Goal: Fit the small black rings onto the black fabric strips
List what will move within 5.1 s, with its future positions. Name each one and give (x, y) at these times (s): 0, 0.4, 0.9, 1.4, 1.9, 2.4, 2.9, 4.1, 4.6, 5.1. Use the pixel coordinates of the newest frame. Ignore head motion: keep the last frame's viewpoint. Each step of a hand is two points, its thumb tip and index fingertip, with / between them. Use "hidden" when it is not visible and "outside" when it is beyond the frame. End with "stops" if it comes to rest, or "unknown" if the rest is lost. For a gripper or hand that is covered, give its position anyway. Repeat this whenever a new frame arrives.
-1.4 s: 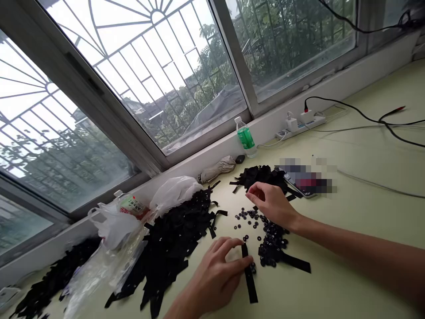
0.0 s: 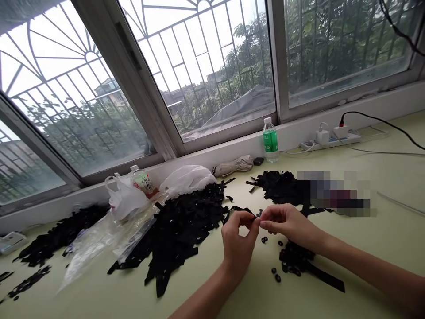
left hand: (257, 221)/(254, 221) (263, 226)/(267, 217) (263, 227)/(269, 219) (259, 224)/(264, 222) (259, 222)/(261, 223) (259, 223)/(264, 221) (259, 225)/(262, 221) (257, 224)/(260, 223) (254, 224)/(258, 223) (257, 222)/(258, 220)
right hand: (259, 226)/(261, 227) (264, 224)/(268, 224) (264, 226)/(261, 225) (262, 223)/(259, 215) (263, 222)/(261, 224) (262, 224)/(261, 231) (263, 223)/(263, 233) (262, 221)/(261, 230) (264, 222)/(261, 230) (267, 217)/(265, 224)

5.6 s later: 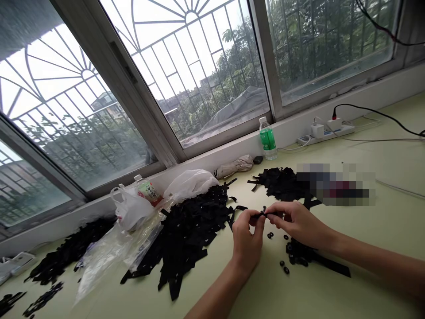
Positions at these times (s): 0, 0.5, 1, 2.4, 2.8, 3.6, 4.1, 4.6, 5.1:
black fabric strip: (257, 217) (249, 214) (255, 214) (274, 223) (268, 222) (264, 221) (258, 220) (259, 223) (254, 219)
left hand: (262, 218)/(263, 218) (253, 213)/(253, 214) (256, 215)/(258, 216) (269, 229)/(282, 227) (265, 223)/(273, 221) (263, 221)/(267, 222) (262, 220)/(262, 216) (266, 224)/(266, 227) (262, 217)/(262, 222)
right hand: (268, 216)/(264, 219) (273, 231)/(269, 233) (279, 234)/(278, 241) (269, 212)/(267, 214) (266, 216)/(264, 219) (266, 216)/(263, 221) (266, 217)/(261, 219) (265, 227)/(268, 223) (264, 219)/(265, 220)

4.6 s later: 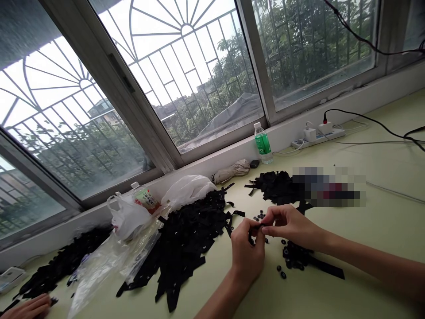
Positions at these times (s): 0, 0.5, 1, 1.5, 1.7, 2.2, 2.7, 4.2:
black fabric strip: hidden hidden hidden hidden hidden (277, 200) (275, 199) (267, 210)
left hand: (262, 229)/(263, 232) (259, 222)/(259, 227) (236, 209)/(241, 216) (260, 223)/(260, 220) (267, 224)/(265, 216) (285, 242)/(290, 238) (292, 259)/(294, 253) (293, 255)/(276, 268)
right hand: (262, 232)/(265, 228) (260, 224)/(261, 225) (275, 205)/(273, 205) (281, 203)/(277, 208) (279, 201)/(278, 207) (273, 191)/(273, 194) (275, 194)/(272, 194) (266, 215)/(261, 205)

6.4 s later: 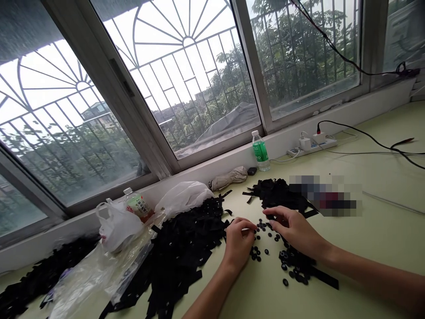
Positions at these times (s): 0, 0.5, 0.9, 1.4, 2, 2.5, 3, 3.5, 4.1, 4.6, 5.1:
black fabric strip: (270, 217) (270, 216) (269, 218) (267, 229) (269, 235) (265, 230) (271, 240) (272, 241) (270, 237) stops
left hand: (252, 231)/(260, 230) (250, 229)/(253, 229) (254, 230)/(256, 232) (264, 228)/(263, 233) (263, 229)/(260, 231) (262, 226)/(261, 222) (263, 228)/(260, 226) (265, 230)/(260, 226) (263, 227)/(261, 226) stops
right hand: (269, 219)/(263, 213) (270, 219)/(263, 212) (268, 222)/(259, 213) (263, 234)/(250, 219) (265, 238)/(249, 223) (265, 234)/(249, 218) (261, 229)/(262, 232) (264, 228)/(264, 233) (262, 230)/(264, 234) stops

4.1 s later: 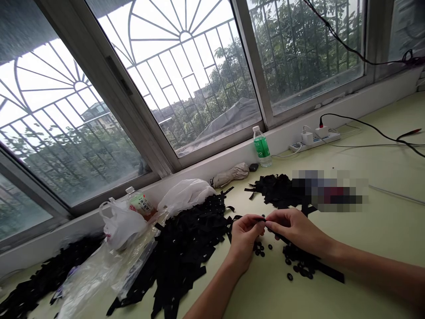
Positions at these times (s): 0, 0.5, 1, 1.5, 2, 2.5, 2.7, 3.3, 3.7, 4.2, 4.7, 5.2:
left hand: (266, 223)/(264, 222) (267, 222)/(266, 224) (266, 221)/(266, 224) (266, 221)/(263, 223) (267, 221)/(266, 223) (266, 222)/(263, 224) (265, 223)/(263, 224) (267, 224)/(264, 224) (268, 225)/(265, 224) (269, 229)/(267, 227) (270, 231)/(268, 229) (271, 233)/(270, 231)
right hand: (265, 225)/(267, 230) (265, 223)/(269, 230) (266, 225)/(269, 232) (264, 221)/(266, 230) (265, 224)/(267, 230) (265, 225)/(266, 230) (267, 226)/(267, 231) (270, 231)/(267, 231) (271, 232)/(268, 233) (273, 232)/(277, 237) (275, 234)/(280, 238) (276, 234)/(282, 239)

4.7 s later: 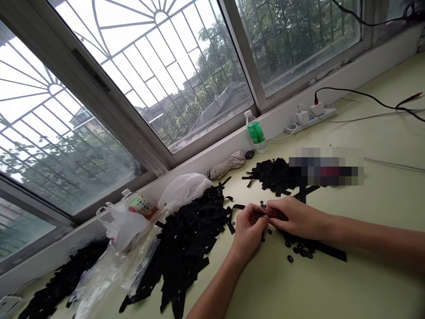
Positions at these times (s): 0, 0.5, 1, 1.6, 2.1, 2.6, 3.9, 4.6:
black fabric strip: (266, 214) (267, 215) (268, 216) (261, 211) (257, 211) stops
left hand: (268, 217)/(266, 216) (269, 219)/(268, 217) (264, 210)/(260, 209) (254, 205)/(252, 203) (250, 205)/(247, 202) stops
right hand: (273, 219)/(278, 224) (274, 219)/(280, 224) (269, 216)/(272, 222) (268, 219)/(285, 224) (268, 228)/(267, 232) (265, 231)/(262, 238) (267, 231)/(263, 234) (268, 234)/(266, 241)

